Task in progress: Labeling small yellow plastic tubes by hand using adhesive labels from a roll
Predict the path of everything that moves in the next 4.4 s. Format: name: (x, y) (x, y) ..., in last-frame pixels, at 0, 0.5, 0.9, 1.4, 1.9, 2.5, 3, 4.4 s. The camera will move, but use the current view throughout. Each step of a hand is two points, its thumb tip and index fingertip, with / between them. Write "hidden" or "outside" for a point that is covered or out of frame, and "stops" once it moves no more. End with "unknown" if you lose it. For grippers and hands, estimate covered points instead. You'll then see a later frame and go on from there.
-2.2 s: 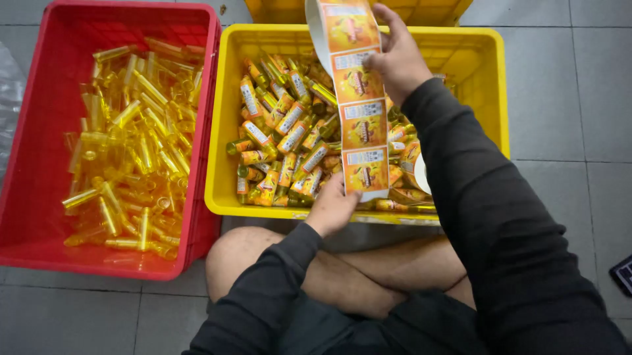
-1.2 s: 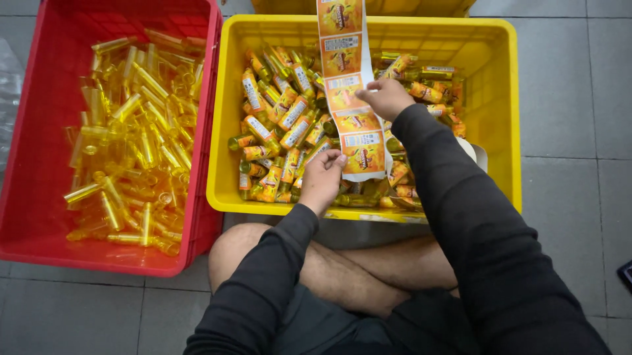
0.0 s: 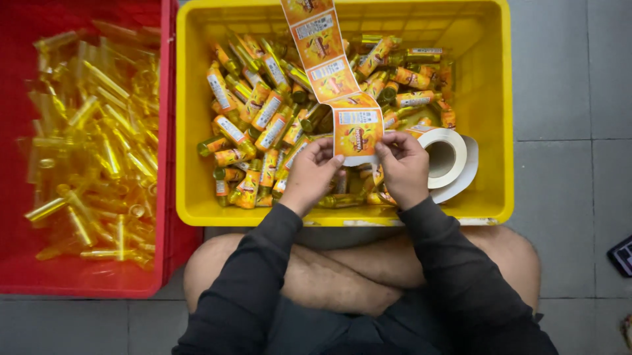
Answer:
strip of orange labels on white backing: (326, 65) (322, 69) (313, 72) (318, 77) (309, 90) stops
orange adhesive label: (357, 131) (355, 126) (346, 133) (363, 147) (288, 175) (183, 215) (111, 199) (398, 147)
orange adhesive label: (353, 102) (343, 99) (331, 104) (340, 113) (308, 141) stops
left hand: (343, 158)/(338, 142) (342, 156)/(341, 150) (345, 164)/(349, 157) (318, 160)/(322, 156) (336, 184)/(329, 160) (174, 232)/(167, 214) (130, 225)/(115, 225) (360, 151)/(352, 121)
right hand: (379, 146)/(386, 140) (345, 155)/(348, 145) (351, 157)/(352, 149) (379, 142)/(375, 140) (390, 147)/(385, 159) (189, 212)/(197, 211) (117, 192)/(126, 197) (411, 141)/(410, 138)

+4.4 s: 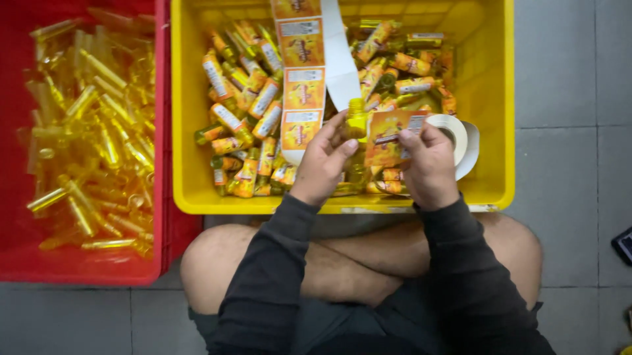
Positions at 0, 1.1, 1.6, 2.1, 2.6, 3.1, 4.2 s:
orange adhesive label: (393, 138) (373, 140) (370, 141) (369, 141) (369, 142) (367, 142) (360, 133)
small yellow plastic tube: (355, 133) (342, 132) (342, 130) (342, 131) (343, 132) (349, 131) (341, 128)
left hand: (353, 143)/(346, 111) (329, 124)/(339, 108) (332, 124)/(344, 106) (333, 126)/(343, 107) (333, 126)/(346, 105) (362, 143)/(355, 105) (359, 137)/(353, 112)
right hand: (407, 132)/(406, 128) (374, 135)/(378, 133) (373, 136)/(378, 133) (372, 136)/(376, 134) (370, 138)/(375, 135) (393, 124)/(382, 144) (381, 125)/(374, 139)

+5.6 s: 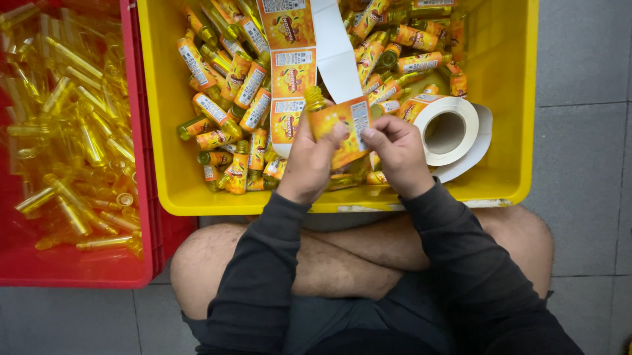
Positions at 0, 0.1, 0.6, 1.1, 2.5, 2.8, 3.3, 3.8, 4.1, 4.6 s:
orange adhesive label: (342, 131) (340, 135) (340, 133) (341, 128) (343, 127) (344, 127) (341, 125) (336, 132) (330, 141) (329, 143)
small yellow plastic tube: (323, 123) (316, 126) (319, 125) (321, 122) (328, 124) (330, 122) (327, 121) (320, 126) (310, 134) (311, 135)
left hand: (339, 129)/(334, 107) (317, 110)/(338, 108) (315, 108)/(341, 103) (330, 119)/(331, 108) (345, 132)/(343, 116) (353, 144)/(347, 115) (350, 146)/(344, 120) (335, 132)/(336, 121) (318, 131)/(323, 126) (320, 123)/(332, 117)
right hand: (366, 132)/(365, 139) (360, 136)/(361, 140) (363, 133)/(363, 138) (368, 127)/(365, 132) (370, 127)/(365, 134) (373, 126)/(368, 130) (371, 125)/(366, 129) (363, 131)/(358, 137) (351, 143)/(346, 148) (348, 145)/(343, 148)

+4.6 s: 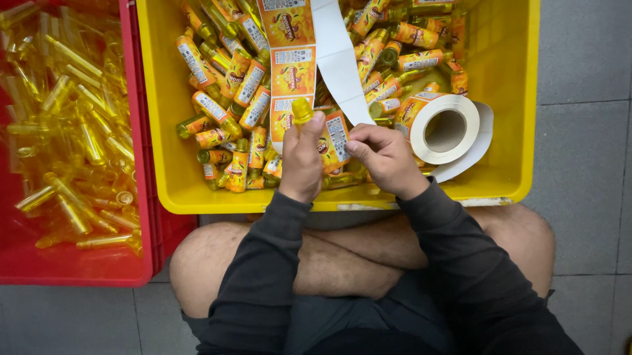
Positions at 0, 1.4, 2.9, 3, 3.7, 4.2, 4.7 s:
orange adhesive label: (329, 141) (335, 129) (332, 126) (332, 124) (335, 118) (345, 120) (351, 123)
small yellow plastic tube: (310, 133) (324, 120) (324, 121) (324, 120) (326, 116) (334, 120) (338, 124)
left hand: (319, 121)/(332, 115) (337, 154)/(335, 117) (338, 146)/(337, 120) (336, 144)/(337, 117) (344, 143)/(336, 114) (357, 140)/(347, 110) (352, 131)/(347, 110)
right hand: (348, 144)/(343, 146) (359, 133)/(357, 144) (353, 134)/(353, 142) (348, 141)/(348, 141) (354, 133)/(358, 117) (364, 130)/(363, 111) (374, 124)/(372, 106)

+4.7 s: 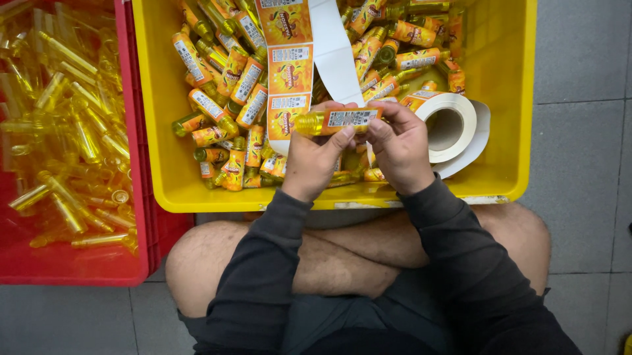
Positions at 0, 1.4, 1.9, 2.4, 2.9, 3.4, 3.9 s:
orange adhesive label: (351, 121) (354, 120) (348, 126) (349, 139) (346, 134) (346, 130) (343, 130)
small yellow plastic tube: (338, 122) (342, 122) (337, 129) (339, 140) (338, 134) (337, 128) (335, 127)
left hand: (352, 129)/(346, 108) (347, 127)/(352, 110) (355, 142)/(348, 125) (347, 125)/(344, 111) (351, 127)/(345, 111) (346, 129)/(339, 114) (331, 122)/(335, 111)

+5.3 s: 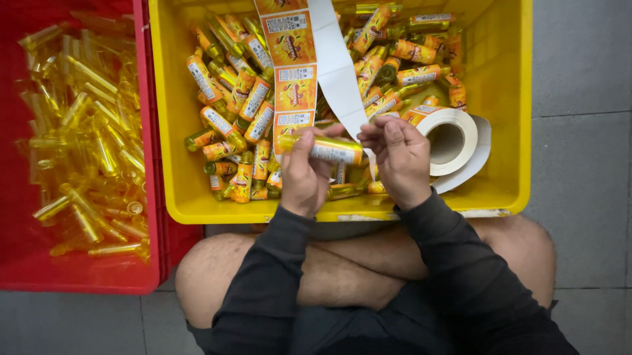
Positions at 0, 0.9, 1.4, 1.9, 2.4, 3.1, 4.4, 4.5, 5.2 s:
strip of orange labels on white backing: (295, 79) (293, 84) (297, 82) (310, 90) (307, 81) stops
orange adhesive label: (334, 151) (453, 71) stops
small yellow plastic tube: (322, 149) (450, 66) stops
orange adhesive label: (291, 128) (312, 142) (321, 148) (422, 116) (351, 160) (284, 127) (377, 143) (374, 145) (370, 152)
small yellow tube with orange label: hidden hidden hidden hidden hidden hidden (321, 129) (323, 130) (325, 143)
left hand: (306, 134)/(320, 139) (303, 155)/(278, 128) (320, 175)/(325, 131) (270, 168)/(258, 119) (359, 190)/(340, 139) (243, 159)/(232, 121) (333, 141)/(327, 129) (331, 139)/(334, 132) (318, 145)/(324, 114)
right hand: (392, 125)/(378, 118) (344, 158)/(364, 137) (331, 165)/(329, 151) (460, 110)/(440, 110) (333, 186)/(349, 155) (309, 115)/(310, 122) (380, 144)/(390, 131) (378, 145)/(389, 132) (382, 139)/(382, 141)

